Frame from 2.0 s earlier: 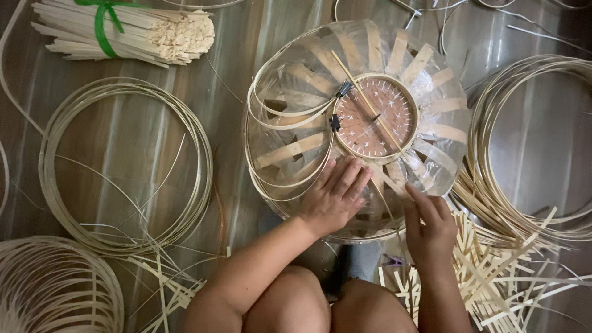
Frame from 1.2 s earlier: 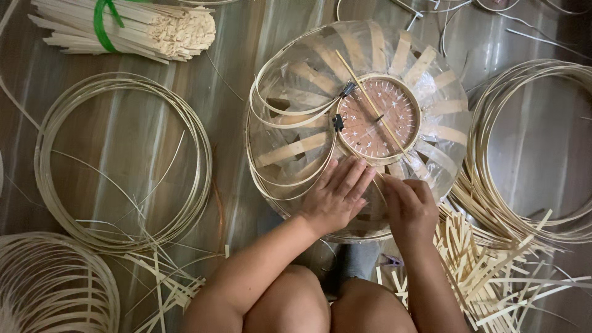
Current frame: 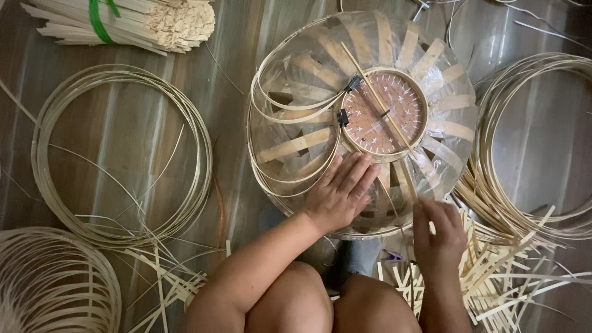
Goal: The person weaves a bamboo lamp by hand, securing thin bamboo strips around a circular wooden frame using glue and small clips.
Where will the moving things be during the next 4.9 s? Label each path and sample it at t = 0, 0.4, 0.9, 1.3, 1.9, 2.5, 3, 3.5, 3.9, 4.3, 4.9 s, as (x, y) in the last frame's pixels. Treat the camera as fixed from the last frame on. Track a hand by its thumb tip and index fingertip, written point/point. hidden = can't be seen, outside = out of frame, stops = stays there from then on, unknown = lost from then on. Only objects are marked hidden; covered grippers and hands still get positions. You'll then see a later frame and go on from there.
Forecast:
glue bottle with yellow cap: hidden hidden hidden hidden (454, 248) (533, 278) (398, 212) (348, 196) (356, 193) (374, 198) (377, 194)
thin bamboo strip: (388, 199) (385, 194) (383, 188) (383, 189) (397, 219) (394, 217) (387, 208) hidden hidden hidden hidden
long thin bamboo strip: (409, 185) (390, 176) (387, 169) (387, 170) (413, 205) (416, 210) hidden hidden hidden hidden hidden
left hand: (368, 197)/(375, 166) (368, 197)/(375, 167) (368, 198)/(375, 165) (367, 198)/(375, 167) (365, 198)/(374, 168) (365, 200)/(373, 170) (368, 202)/(372, 172) (373, 213)/(372, 173) (373, 212)/(372, 171) (374, 206)/(371, 170) (374, 206)/(373, 169)
right hand: (412, 206)/(412, 197) (396, 191)/(398, 176) (392, 185)/(390, 171) (392, 186)/(389, 171) (520, 250)/(515, 246) (512, 259)/(501, 262) (402, 211)/(418, 190) (370, 194)/(388, 173) (371, 194)/(389, 175) (383, 201)/(402, 183) (381, 197)/(401, 180)

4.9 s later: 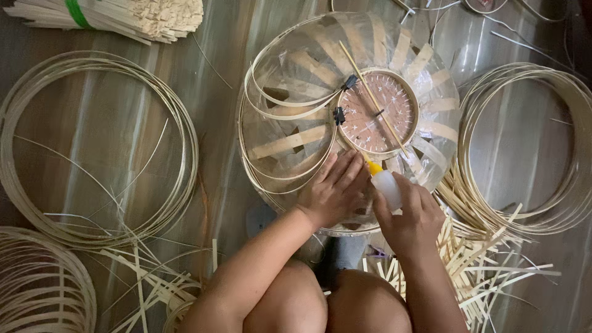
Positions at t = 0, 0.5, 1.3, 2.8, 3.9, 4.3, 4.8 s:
glue bottle with yellow cap: (385, 185) (532, 244) (393, 239) stops
black binder clip: hidden hidden (413, 241) hidden (344, 150) (326, 147) (322, 145)
thin bamboo strip: hidden (383, 209) (391, 222) (380, 210) stops
long thin bamboo strip: hidden (418, 215) (415, 215) (401, 227) hidden hidden hidden
right hand: (376, 191)/(396, 174) (502, 246)/(507, 237) (397, 242)/(408, 235) (526, 250)/(527, 244) (366, 156)/(374, 138) (356, 146)/(361, 137) (352, 143)/(355, 135)

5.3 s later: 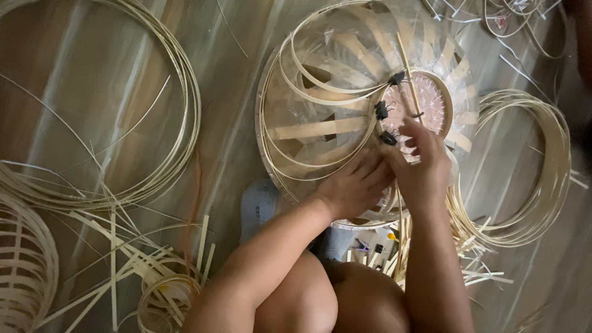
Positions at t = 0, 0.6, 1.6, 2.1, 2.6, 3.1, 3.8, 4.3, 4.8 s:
round bamboo lamp frame: (366, 113) (366, 113) (366, 113) (384, 111) (378, 111) (383, 111) stops
black binder clip: (388, 138) (417, 125) stops
thin bamboo strip: (399, 203) (430, 195) (457, 180) (415, 174) (413, 173) (421, 173) (414, 176) (411, 175) (425, 194)
long thin bamboo strip: hidden (415, 193) (446, 176) (446, 176) (446, 176) (446, 176) (427, 184) (411, 184) (443, 205)
left hand: (380, 193)/(395, 165) (383, 189)/(400, 178) (278, 173)/(271, 161) (289, 169)/(283, 160) (291, 170)/(284, 161) (294, 180)/(286, 160) (296, 180)/(282, 159) (297, 181)/(289, 162) (293, 176)/(283, 162)
right hand: (389, 150)/(409, 125) (440, 213)/(432, 198) (354, 237)/(351, 226) (327, 203)/(316, 183) (323, 202)/(315, 183) (414, 241)/(435, 222) (347, 211)/(341, 201) (334, 208)/(326, 192) (367, 218)/(369, 210)

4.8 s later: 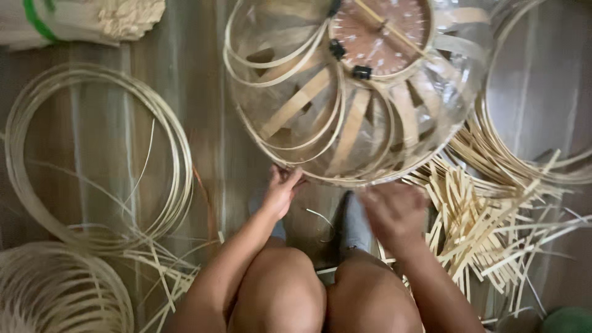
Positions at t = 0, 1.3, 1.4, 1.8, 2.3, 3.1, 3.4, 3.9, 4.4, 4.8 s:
round bamboo lamp frame: (361, 74) (348, 100) stops
pair of thin bamboo strips: hidden (428, 167) (427, 172) (443, 173) (390, 233) (362, 181) (359, 182) (372, 190) (417, 201) (401, 213)
left hand: (299, 171)/(289, 159) (206, 170)/(210, 164) (203, 171)/(204, 163) (201, 174)/(199, 164) (395, 233)/(405, 206) (357, 177)/(354, 173) (355, 181)/(352, 170) (327, 170)/(325, 160) (393, 208)/(415, 196) (398, 203)/(403, 175)
right hand: (373, 197)/(367, 190) (418, 179)/(420, 172) (419, 180)/(419, 173) (443, 181)/(447, 176) (404, 228)/(409, 211) (369, 205)/(371, 189) (372, 203)/(368, 193) (509, 207)/(507, 202) (402, 203)/(402, 189) (412, 205)/(415, 195)

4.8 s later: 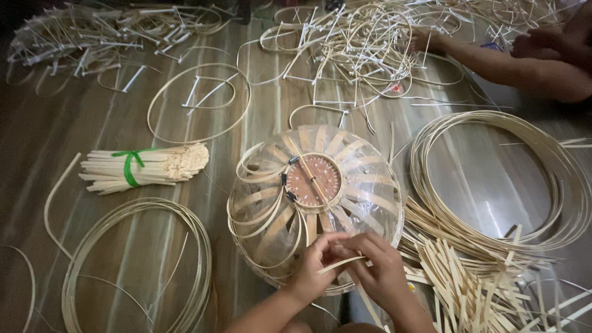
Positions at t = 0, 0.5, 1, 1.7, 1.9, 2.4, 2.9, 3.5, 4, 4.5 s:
pair of thin bamboo strips: (347, 265) (364, 273) (333, 262) (341, 253) (334, 260) (339, 227) (337, 230) (337, 232) (341, 230) (343, 230)
left hand: (348, 261)/(347, 240) (362, 283)/(368, 270) (364, 281)/(371, 289) (361, 279)/(368, 276) (357, 291)/(363, 285) (327, 247)/(328, 221) (333, 252)/(328, 217) (334, 250)/(328, 215) stops
right hand: (349, 256)/(348, 246) (365, 243)/(366, 243) (535, 204)/(524, 214) (374, 262)/(378, 238) (350, 256)/(344, 241) (362, 245)/(350, 226) (354, 243)/(346, 224) (353, 245)/(348, 225) (358, 248)/(349, 230) (363, 248)/(364, 230)

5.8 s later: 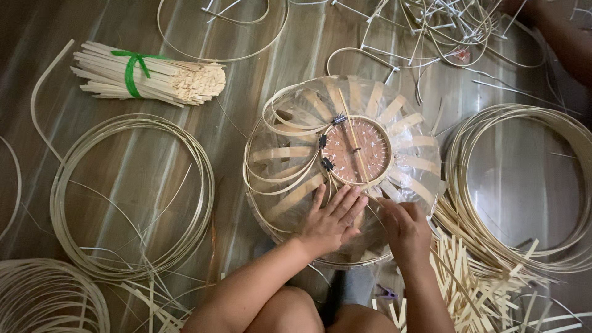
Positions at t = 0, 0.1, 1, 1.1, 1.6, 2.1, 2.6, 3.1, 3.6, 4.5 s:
glue bottle with yellow cap: hidden hidden (419, 273) (419, 273) (455, 287) (435, 248) (352, 220) (353, 218) (357, 216) (372, 217)
pair of thin bamboo strips: (374, 202) (374, 202) (392, 237) (394, 241) (398, 238) (394, 220) (442, 261) hidden hidden hidden
right hand: (386, 213)/(384, 199) (385, 213)/(384, 199) (511, 289)/(519, 282) (475, 299)/(484, 292) (449, 281)/(450, 280) (428, 258)/(442, 238) (360, 224)/(374, 202) (360, 223)/(374, 202) (362, 223)/(376, 203) (373, 222)/(387, 206)

